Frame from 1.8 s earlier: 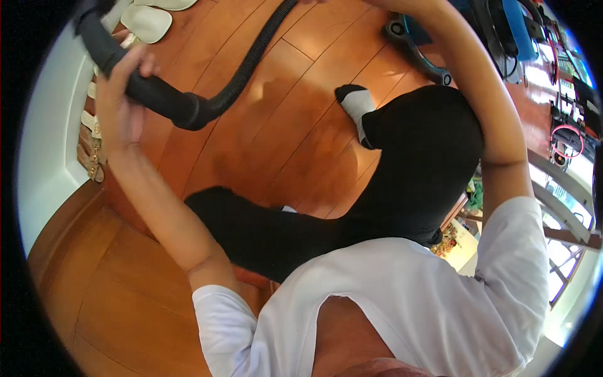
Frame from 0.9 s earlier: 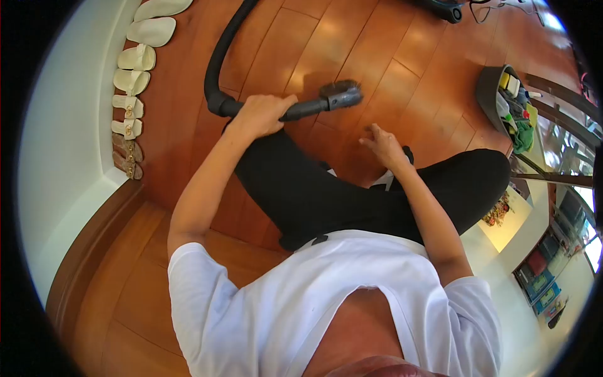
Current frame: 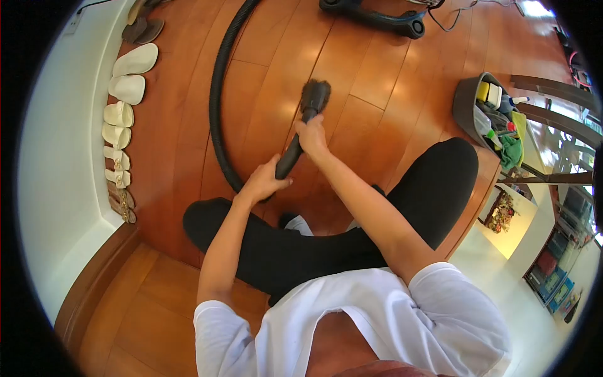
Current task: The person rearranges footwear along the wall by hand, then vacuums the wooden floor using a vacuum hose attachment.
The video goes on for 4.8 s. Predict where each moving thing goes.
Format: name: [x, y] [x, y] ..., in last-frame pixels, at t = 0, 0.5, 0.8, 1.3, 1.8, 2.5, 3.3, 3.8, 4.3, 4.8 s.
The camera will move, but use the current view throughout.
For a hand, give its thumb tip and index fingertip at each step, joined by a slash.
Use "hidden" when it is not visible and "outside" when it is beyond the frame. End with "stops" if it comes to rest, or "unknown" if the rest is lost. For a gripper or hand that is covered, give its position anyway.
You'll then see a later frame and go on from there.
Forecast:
black vacuum hose with brush nozzle: [287, 160] [300, 142] [288, 166] [306, 92] [285, 90] [333, 141] [369, 111] [383, 94] [381, 94] [374, 98]
gray caddy of cleaning supplies: [490, 118] [490, 118] [490, 118] [490, 118] [490, 118] [490, 118] [490, 118] [488, 114] [485, 117] [427, 211]
left hand: [291, 183]/[283, 164] [303, 162]/[297, 149] [293, 184]/[284, 168] [312, 108]/[298, 87] [293, 102]/[275, 82] [333, 147]/[327, 117] [367, 127]/[364, 108] [387, 102]/[383, 89] [389, 104]/[392, 95] [385, 104]/[387, 92]
right hand: [298, 121]/[309, 121] [306, 94]/[328, 80] [293, 123]/[324, 104] [303, 58]/[315, 50] [280, 66]/[290, 55] [334, 107]/[349, 91] [399, 81]/[410, 82] [485, 123]/[480, 121] [486, 161]/[484, 161] [419, 248]/[423, 244]

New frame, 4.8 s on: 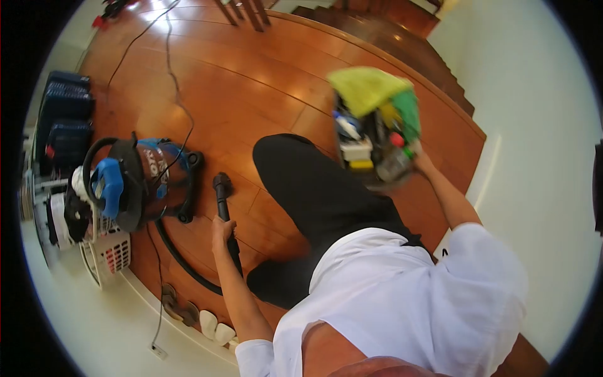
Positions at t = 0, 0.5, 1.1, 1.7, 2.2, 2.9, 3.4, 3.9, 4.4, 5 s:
black vacuum hose with brush nozzle: [228, 231] [228, 232] [217, 177] [272, 76] [270, 100] [266, 80] [248, 97] [230, 98] [220, 114] [229, 128]
gray caddy of cleaning supplies: [374, 130] [444, 195] [449, 169] [449, 169] [449, 169] [449, 169] [449, 169] hidden hidden hidden
left hand: [233, 222]/[225, 219] [232, 225]/[224, 221] [222, 161]/[215, 153] [285, 160]/[263, 139] [280, 168]/[268, 157] [286, 134]/[280, 125] [267, 145]/[265, 141] [253, 144]/[247, 140] [247, 153]/[245, 150] [258, 175]/[256, 168]
right hand: [408, 152]/[407, 144] [439, 237]/[437, 239] [301, 156]/[301, 140] [259, 64]/[263, 54] [262, 88]/[265, 75] [256, 74]/[251, 59] [243, 93]/[235, 77] [223, 94]/[216, 80] [212, 114]/[203, 100] [219, 125]/[212, 113]

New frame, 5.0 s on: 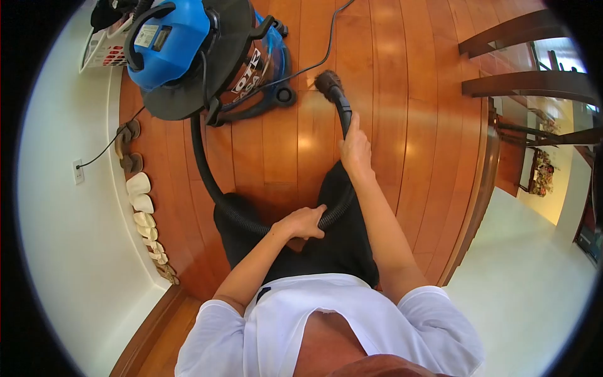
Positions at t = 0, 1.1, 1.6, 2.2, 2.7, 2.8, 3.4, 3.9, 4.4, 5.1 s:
black vacuum hose with brush nozzle: [350, 156] [393, 170] [369, 198] [321, 254] [458, 27] outside hidden hidden hidden hidden
blue and black canister vacuum cleaner: [203, 57] [203, 57] [203, 57] [203, 57] [203, 57] [203, 57] [203, 59] [210, 55] [224, 1] outside
left hand: [320, 232]/[323, 209] [319, 218]/[305, 201] [202, 196]/[205, 202] unknown
right hand: [347, 134]/[358, 112] [385, 154]/[393, 140] [364, 223]/[378, 199] [403, 133]/[416, 123] unknown

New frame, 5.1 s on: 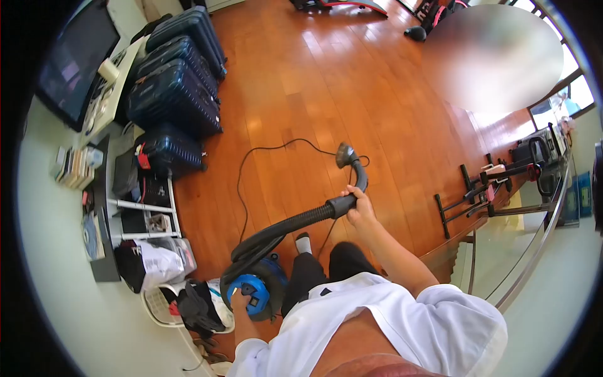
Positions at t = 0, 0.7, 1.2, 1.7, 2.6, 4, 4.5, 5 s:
black vacuum hose with brush nozzle: [349, 201] [430, 65] [463, 56] [489, 76] [447, 24] [395, 3] [379, 18] [371, 16]
blue and black canister vacuum cleaner: [254, 287] [273, 153] [324, 84] [353, 59] stops
left hand: [250, 298]/[242, 289] [274, 142]/[274, 135] [333, 61]/[334, 60] [361, 38]/[362, 39] [367, 38]/[363, 37] [398, 10]/[393, 8] [381, 26]/[378, 25] [372, 27]/[370, 26]
right hand: [350, 186]/[351, 188] [437, 61]/[436, 64] [469, 53]/[469, 55] [494, 75]/[494, 75] [451, 20]/[450, 23] [391, 1]/[392, 2] [376, 15]/[376, 14] [369, 15]/[369, 12]

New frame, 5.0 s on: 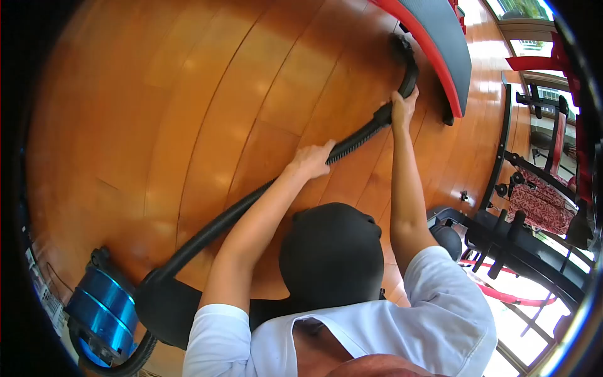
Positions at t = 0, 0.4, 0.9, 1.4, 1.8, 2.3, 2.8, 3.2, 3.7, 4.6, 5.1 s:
black vacuum hose with brush nozzle: [391, 108] [385, 122] [377, 132] [355, 145] [350, 47] [348, 179] [274, 177] [262, 135] [280, 95] [268, 7] [249, 10]
left hand: [323, 168]/[330, 147] [322, 188]/[323, 170] [315, 195]/[318, 176] [293, 204]/[296, 186] [263, 128]/[270, 99] [221, 317]/[230, 282] [245, 251]/[220, 198] [274, 155]/[250, 128] [284, 114]/[267, 73] [273, 26]/[258, 7] [256, 32]/[244, 9]
right hand: [394, 96]/[410, 84] [387, 107]/[399, 93] [378, 113]/[391, 95] [360, 118]/[373, 95] [353, 28]/[383, 22] [331, 114]/[361, 85] [284, 107]/[293, 104] [261, 103]/[293, 89] [286, 54]/[301, 55] outside outside

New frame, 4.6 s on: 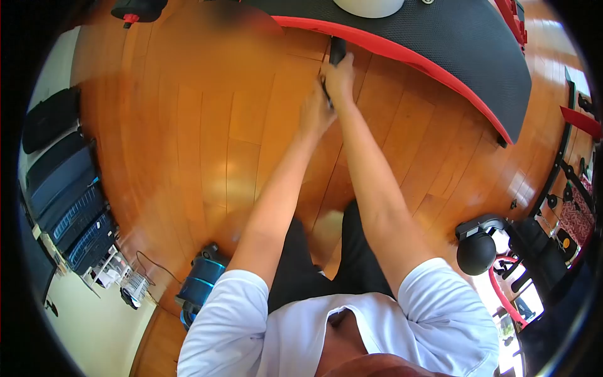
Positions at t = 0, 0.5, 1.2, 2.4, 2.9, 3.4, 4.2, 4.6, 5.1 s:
black vacuum hose with brush nozzle: [328, 87] [312, 100] [306, 107] [266, 97] [258, 109] [250, 148] [222, 134] [237, 187] [259, 234]
left hand: [338, 110]/[319, 86] [325, 121]/[307, 93] [321, 125]/[301, 102] [285, 106]/[262, 86] [278, 110]/[254, 96] [266, 151]/[245, 139] [236, 132]/[218, 126] [251, 190]/[233, 183] [269, 248]/[251, 233]
right hand: [326, 75]/[337, 69] [313, 84]/[329, 75] [303, 91]/[315, 82] [258, 79]/[272, 66] [249, 94]/[261, 82] [240, 132]/[248, 117] [209, 122]/[216, 108] [223, 179]/[228, 166] [245, 223]/[252, 212]

